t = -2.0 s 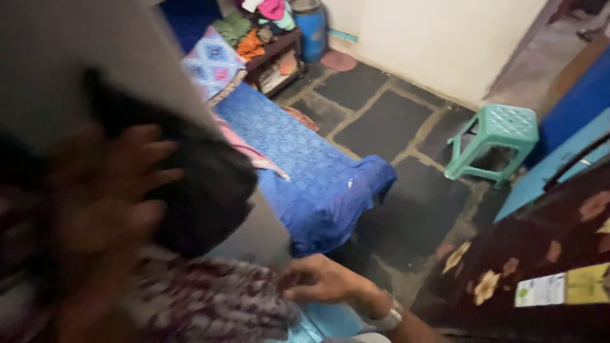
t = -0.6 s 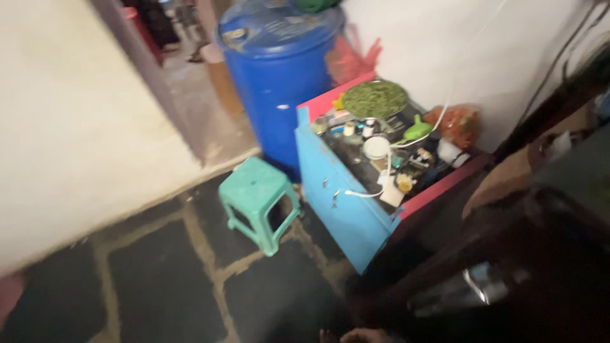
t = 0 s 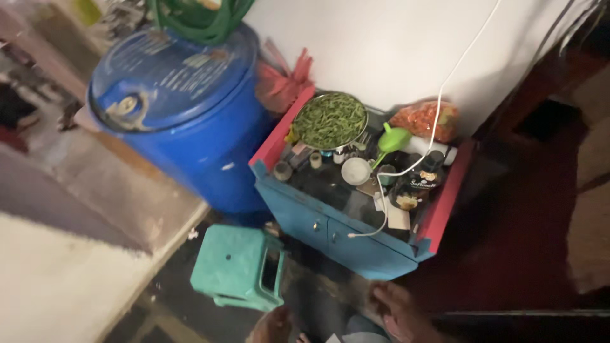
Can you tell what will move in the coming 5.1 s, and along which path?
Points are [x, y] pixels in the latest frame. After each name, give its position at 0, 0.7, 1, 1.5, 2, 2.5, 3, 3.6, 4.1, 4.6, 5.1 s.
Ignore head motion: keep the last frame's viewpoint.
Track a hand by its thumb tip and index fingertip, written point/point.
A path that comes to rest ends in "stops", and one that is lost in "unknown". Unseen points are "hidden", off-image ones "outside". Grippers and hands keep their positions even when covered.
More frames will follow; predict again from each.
steel plate of green beans: [330, 121] [327, 118] [350, 134] [381, 141] [264, 87] [220, 55] [228, 54] stops
pale green hand fan with papers and white cases: hidden hidden hidden hidden [358, 128] [358, 128] [358, 128] [371, 132] [374, 130] [363, 110] [341, 151]
left hand: [287, 315]/[285, 304] [253, 219]/[253, 216] [253, 204]/[255, 199] [263, 164]/[267, 160] [246, 174]/[250, 170] [248, 186]/[249, 186] [269, 177]/[272, 175] [353, 128]/[344, 131] [360, 121]/[354, 125] [344, 105]/[345, 108] [311, 160]/[317, 160]
right hand: [376, 291]/[369, 289] [331, 124]/[332, 120] [355, 134]/[353, 133] [382, 146]/[378, 148] [288, 81]/[284, 82] [249, 55]/[249, 62] [276, 75]/[284, 76] [398, 151]/[401, 151] [390, 142]/[402, 143] [386, 125]/[398, 124] [364, 165]/[377, 165]

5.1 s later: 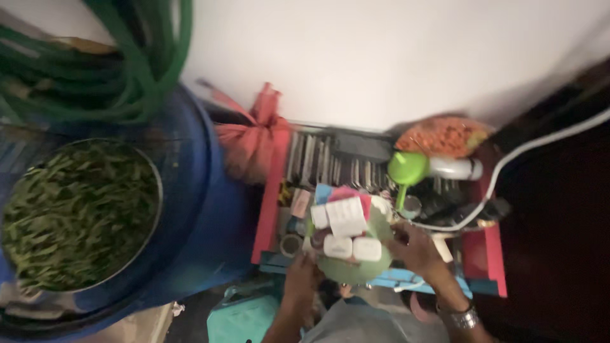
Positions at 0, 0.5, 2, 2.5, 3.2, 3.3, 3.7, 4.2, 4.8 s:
pale green hand fan with papers and white cases: [350, 240] [351, 282] [381, 275] stops
clear bag of chopped carrots: [443, 137] [443, 137] [445, 147] [468, 112] [478, 301] [482, 314] [485, 318] [455, 299] [447, 294]
green plastic funnel: [408, 168] [408, 168] [408, 168] [409, 180] [413, 178] [411, 178] [404, 176] stops
left hand: [312, 261]/[314, 252] [328, 294]/[329, 293] [392, 183]/[387, 163] [425, 195]/[397, 165] [406, 194]/[401, 166] [411, 194]/[394, 166] [413, 207]/[395, 173] [436, 334]/[443, 298] [435, 319]/[443, 290]
right hand: [387, 242]/[392, 228] [377, 282]/[382, 270] [469, 144]/[484, 147] [512, 97]/[509, 123] [548, 291]/[531, 285] [571, 321]/[549, 320] [540, 327]/[517, 321] [449, 277]/[449, 266] [459, 322]/[443, 304]

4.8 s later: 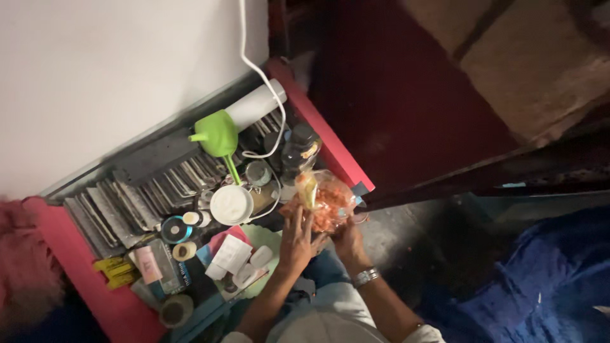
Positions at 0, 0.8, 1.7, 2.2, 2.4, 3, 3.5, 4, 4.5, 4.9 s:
clear bag of chopped carrots: [326, 201] [309, 194] [301, 207] [336, 263] [345, 291] outside outside outside outside outside
left hand: [325, 235]/[312, 209] [286, 219]/[292, 209] [280, 216]/[276, 219] [312, 281]/[303, 270] [321, 306]/[312, 297] outside outside outside/[336, 342] [302, 318]/[298, 314] [357, 316]/[344, 314]
right hand: [350, 210]/[335, 206] [296, 222]/[314, 201] [335, 208]/[338, 216] [391, 273]/[386, 279] [403, 297]/[396, 300] outside outside outside outside outside

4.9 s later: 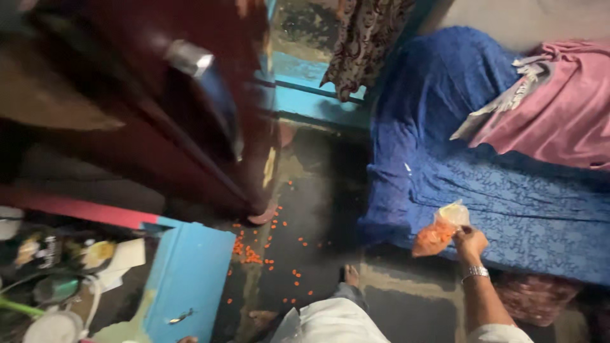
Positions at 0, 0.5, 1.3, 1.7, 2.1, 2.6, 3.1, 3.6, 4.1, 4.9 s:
pale green hand fan with papers and white cases: [119, 333] [119, 333] [119, 333] [119, 333] [119, 333] [119, 333] outside outside stops
clear bag of chopped carrots: [438, 232] [422, 198] hidden hidden hidden hidden hidden hidden hidden hidden
green plastic funnel: [14, 307] [14, 307] [14, 307] [14, 307] [14, 307] [14, 307] [14, 307] outside [25, 252] outside
left hand: [239, 300]/[236, 305] [293, 295]/[288, 300] outside outside outside outside outside outside outside outside
right hand: [454, 220]/[460, 217] [420, 200]/[420, 191] [291, 251]/[287, 247] [176, 243]/[171, 230] [41, 240]/[43, 184] [119, 245]/[116, 202] [128, 297]/[116, 284] [101, 302]/[99, 291] [199, 262]/[199, 247] [179, 260]/[178, 243]

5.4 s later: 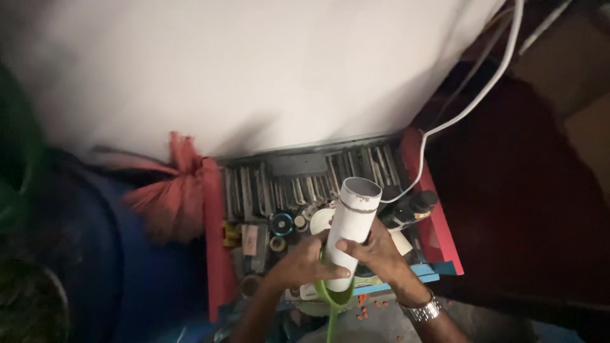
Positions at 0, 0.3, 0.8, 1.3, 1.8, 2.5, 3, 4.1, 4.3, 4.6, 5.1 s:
green plastic funnel: [334, 289] [320, 290] [310, 287] [316, 281] [369, 279] [380, 299] [388, 298] [420, 327] [403, 327] [373, 278] [311, 263]
white flask: [350, 232] [389, 265] [446, 280] [425, 265] [429, 258] stops
flat dark grey case: [297, 164] [297, 164] [297, 164] [297, 164] [297, 164] [297, 164] [297, 169] [363, 267] [364, 267] [343, 262] [369, 260]
left hand: [344, 276]/[344, 237] [311, 286]/[314, 258] [295, 287]/[302, 264] [298, 277]/[307, 257] [353, 267]/[354, 250] [302, 194]/[297, 174] [281, 188]/[278, 163] [344, 288]/[344, 268] [349, 289]/[352, 272] [338, 291]/[338, 272] [298, 295]/[293, 279]
right hand: [338, 243]/[340, 214] [390, 280]/[391, 256] [429, 287]/[442, 274] [408, 269]/[427, 262] [411, 279]/[439, 268] [392, 317]/[383, 314] [398, 316]/[391, 310] [432, 342]/outside outside/[412, 338] [381, 297]/[376, 292] [321, 282]/[330, 267]

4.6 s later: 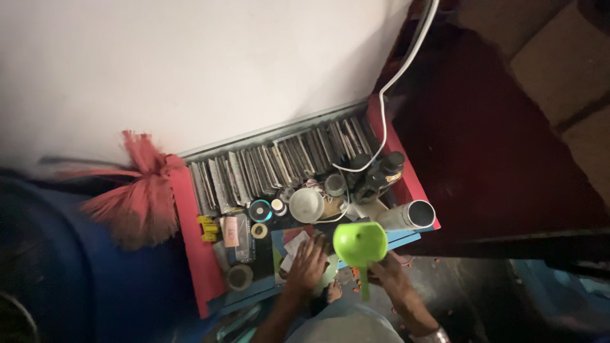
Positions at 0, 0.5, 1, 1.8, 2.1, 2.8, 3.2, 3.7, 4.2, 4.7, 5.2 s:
green plastic funnel: [360, 244] [298, 239] [296, 249] [286, 234] [287, 230] [300, 226] stops
flat dark grey case: [329, 232] [355, 227] stops
black bottle with gold label: [379, 177] [379, 177] [379, 177] [388, 177] [392, 181] [396, 182] [408, 172] stops
small black bottle: [356, 169] [356, 169] [356, 169] [356, 169] [356, 169] [371, 167] [377, 175] [380, 180] [385, 166] stops
left hand: [328, 261]/[326, 243] [289, 271]/[282, 257] [301, 260]/[291, 246] [317, 230]/[310, 225] [316, 226]/[310, 222] [370, 190]/[358, 164] [372, 185]/[365, 161] [365, 193]/[359, 178] [297, 179]/[300, 173] [365, 139]/[370, 135] [379, 135]/[379, 128]
right hand: [370, 260]/[365, 256] [311, 255]/[318, 240] [315, 263]/[321, 247] [389, 175]/[404, 157] [397, 183]/[410, 167] [403, 185]/[407, 160] [409, 187]/[417, 153] [413, 123]/[411, 117] [469, 265]/[459, 254] [480, 277]/[469, 274] [471, 263]/[465, 265]

